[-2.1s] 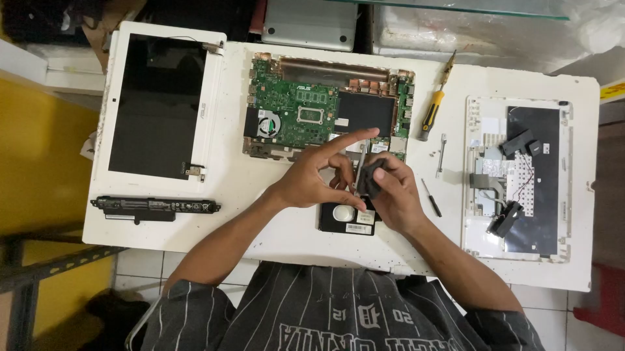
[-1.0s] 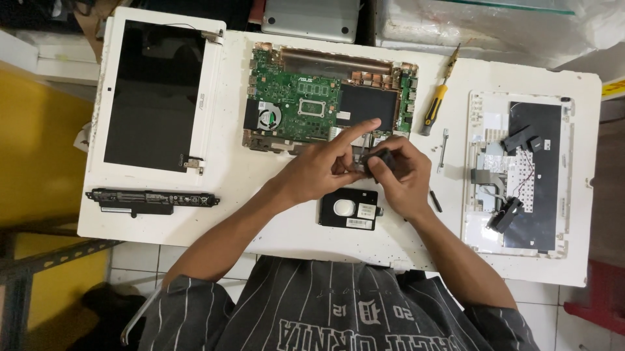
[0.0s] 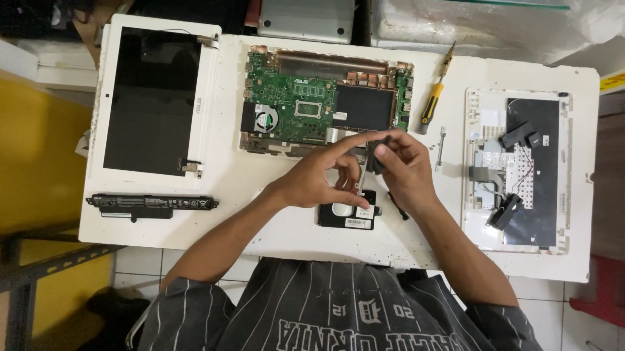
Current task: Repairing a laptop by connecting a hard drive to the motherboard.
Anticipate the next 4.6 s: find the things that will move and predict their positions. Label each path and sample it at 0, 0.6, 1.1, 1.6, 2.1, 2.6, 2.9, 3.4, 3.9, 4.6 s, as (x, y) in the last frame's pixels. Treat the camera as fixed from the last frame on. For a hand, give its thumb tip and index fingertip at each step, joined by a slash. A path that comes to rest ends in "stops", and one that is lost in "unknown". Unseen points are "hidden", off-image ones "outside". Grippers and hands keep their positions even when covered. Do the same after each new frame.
thin silver metal bracket: (364, 170) (366, 161) (366, 184) (360, 182) (362, 176) (366, 190) (364, 180) (360, 191) (360, 218) (362, 206)
dark gray cleaning cloth: (376, 156) (374, 167) (375, 172) (368, 186) (367, 185) (379, 174) (371, 187) (360, 206) (372, 202) (361, 214)
left hand: (365, 210)/(379, 135) (366, 205)/(377, 127) (363, 220)/(386, 147) (354, 225)/(377, 148) (360, 219)/(381, 142) (357, 231)/(386, 156) (361, 224)/(384, 144) (356, 239)/(376, 156) (360, 256)/(362, 199) (362, 253)/(364, 190)
right hand: (379, 147)/(375, 143) (365, 166)/(369, 164) (361, 175)/(356, 177) (359, 190)/(361, 193) (349, 189)/(352, 197) (375, 168)/(361, 172) (358, 188)/(361, 199) (353, 216)/(356, 210) (363, 206)/(373, 221) (353, 225)/(369, 242)

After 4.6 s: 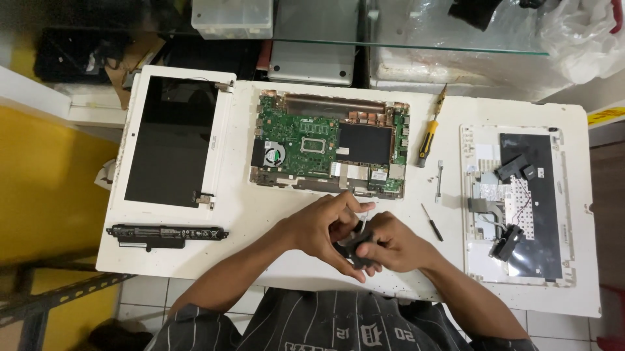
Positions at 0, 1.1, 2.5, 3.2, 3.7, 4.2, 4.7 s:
thin silver metal bracket: (359, 237) (354, 249) (355, 249) (360, 252) (356, 247) (357, 252) (353, 254)
dark gray cleaning cloth: (359, 245) (370, 230) (374, 231) (375, 234) (368, 243) (376, 241) (361, 258)
left hand: (360, 282)/(362, 222) (351, 289)/(362, 224) (349, 290)/(367, 224) (354, 287)/(367, 226) (348, 284)/(364, 223) (346, 292)/(364, 233) (344, 290)/(363, 235)
right hand: (352, 255)/(368, 271) (366, 232)/(374, 241) (367, 235)/(376, 242) (370, 235)/(381, 242) (361, 248)/(372, 241) (366, 244)/(379, 242) (359, 267)/(370, 258)

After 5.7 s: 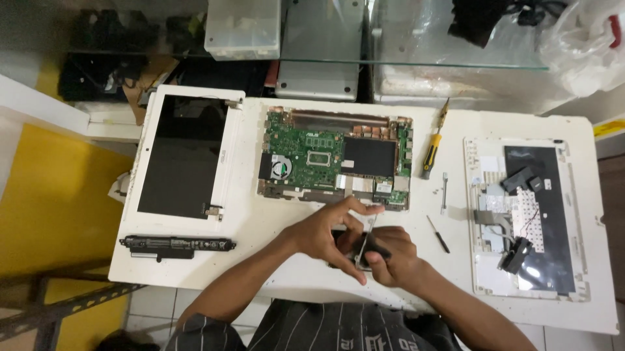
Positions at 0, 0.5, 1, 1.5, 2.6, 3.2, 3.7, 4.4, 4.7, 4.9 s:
dark gray cleaning cloth: (371, 249) (386, 221) (371, 230) (375, 237) (364, 252) (378, 228) (363, 249) (360, 248) (366, 242) (371, 233)
left hand: (357, 281)/(369, 223) (359, 266)/(379, 196) (359, 269)/(377, 200) (356, 272)/(378, 202) (355, 270)/(381, 210) (353, 277)/(378, 209) (355, 273)/(379, 207) (357, 267)/(378, 206) (354, 273)/(378, 205) (351, 282)/(380, 211)
right hand: (370, 257)/(373, 259) (384, 226)/(379, 224) (364, 233)/(364, 229) (361, 239)/(363, 249) (357, 256)/(349, 269) (377, 229)/(376, 255) (358, 256)/(361, 274) (359, 254)/(365, 274) (362, 247)/(366, 266) (369, 235)/(372, 260)

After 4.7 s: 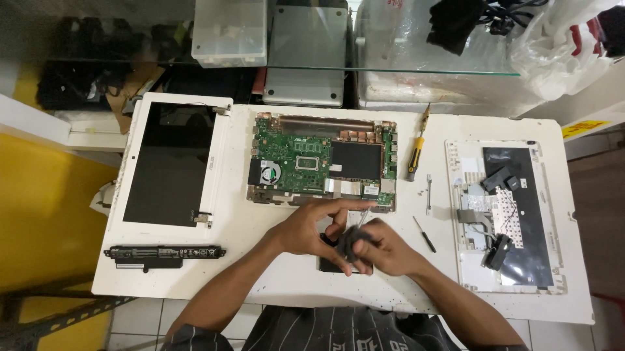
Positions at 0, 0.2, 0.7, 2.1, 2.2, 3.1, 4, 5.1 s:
thin silver metal bracket: (357, 232) (348, 244) (351, 238) (353, 232) (351, 234) (307, 249) (350, 271) (353, 247)
dark gray cleaning cloth: (355, 242) (360, 232) (355, 248) (353, 249) (356, 240) (401, 224) (357, 286) (360, 253)
left hand: (345, 273)/(365, 206) (341, 281)/(368, 211) (344, 279)/(356, 220) (347, 279)/(355, 218) (349, 281)/(354, 218) (328, 287)/(302, 216) (356, 312)/(356, 246) (358, 285)/(357, 219)
right hand: (351, 246)/(355, 265) (357, 234)/(361, 259) (348, 253)/(358, 269) (346, 256)/(355, 265) (350, 244)/(356, 253) (406, 227)/(409, 213) (351, 292)/(348, 286) (355, 254)/(356, 261)

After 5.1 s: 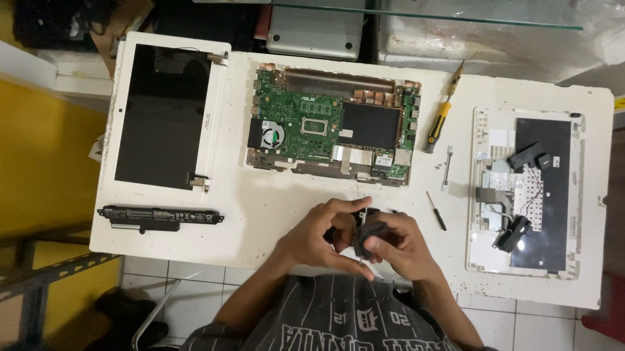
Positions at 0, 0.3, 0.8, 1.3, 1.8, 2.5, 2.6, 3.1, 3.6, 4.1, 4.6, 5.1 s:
thin silver metal bracket: (363, 234) (368, 223) (365, 210) (363, 210) (363, 204) (364, 210) (362, 208) (363, 217) (359, 211) (357, 206) (358, 194) (359, 192)
dark gray cleaning cloth: (370, 239) (373, 221) (379, 192) (378, 193) (367, 216) (375, 194) (373, 194) (373, 199) (360, 226) (374, 192) (375, 177) (378, 182)
left hand: (365, 276)/(370, 204) (358, 270)/(374, 206) (363, 248)/(378, 178) (353, 249)/(374, 186) (359, 245)/(377, 176) (359, 248)/(376, 183) (357, 243)/(374, 181) (358, 255)/(371, 189) (354, 255)/(368, 187) (359, 230)/(373, 177) (358, 226)/(372, 161) (355, 218)/(373, 165)
right hand: (364, 241)/(365, 248) (370, 226)/(366, 233) (374, 193)/(370, 206) (374, 192)/(371, 209) (357, 221)/(361, 226) (369, 197)/(368, 209) (367, 198)/(366, 210) (368, 205)/(363, 217) (352, 230)/(357, 241) (369, 187)/(364, 201) (374, 179)/(367, 182) (373, 184)/(373, 175)

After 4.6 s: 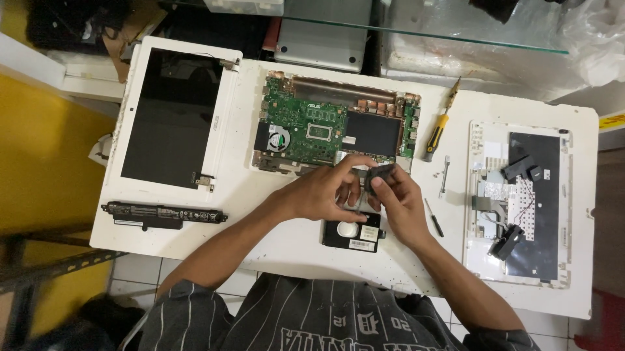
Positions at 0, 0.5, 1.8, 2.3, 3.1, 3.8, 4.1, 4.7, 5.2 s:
thin silver metal bracket: (362, 192) (363, 190) (365, 202) (363, 196) (365, 205) (363, 211) (364, 214) (359, 209) (362, 219)
dark gray cleaning cloth: (378, 177) (381, 181) (384, 190) (379, 201) (381, 197) (379, 200) stops
left hand: (362, 223)/(376, 161) (359, 216)/(377, 165) (360, 235)/(380, 169) (359, 235)/(374, 165) (357, 241)/(377, 175) (361, 248)/(369, 191) (362, 252)/(368, 198) (360, 242)/(360, 193) (364, 256)/(365, 199)
right hand: (377, 180)/(371, 182) (377, 183)/(377, 175) (374, 192)/(368, 201) (367, 199)/(364, 211) (370, 197)/(367, 209) (374, 197)/(372, 224) (368, 201)/(374, 230) (361, 203)/(365, 229) (369, 203)/(372, 231)

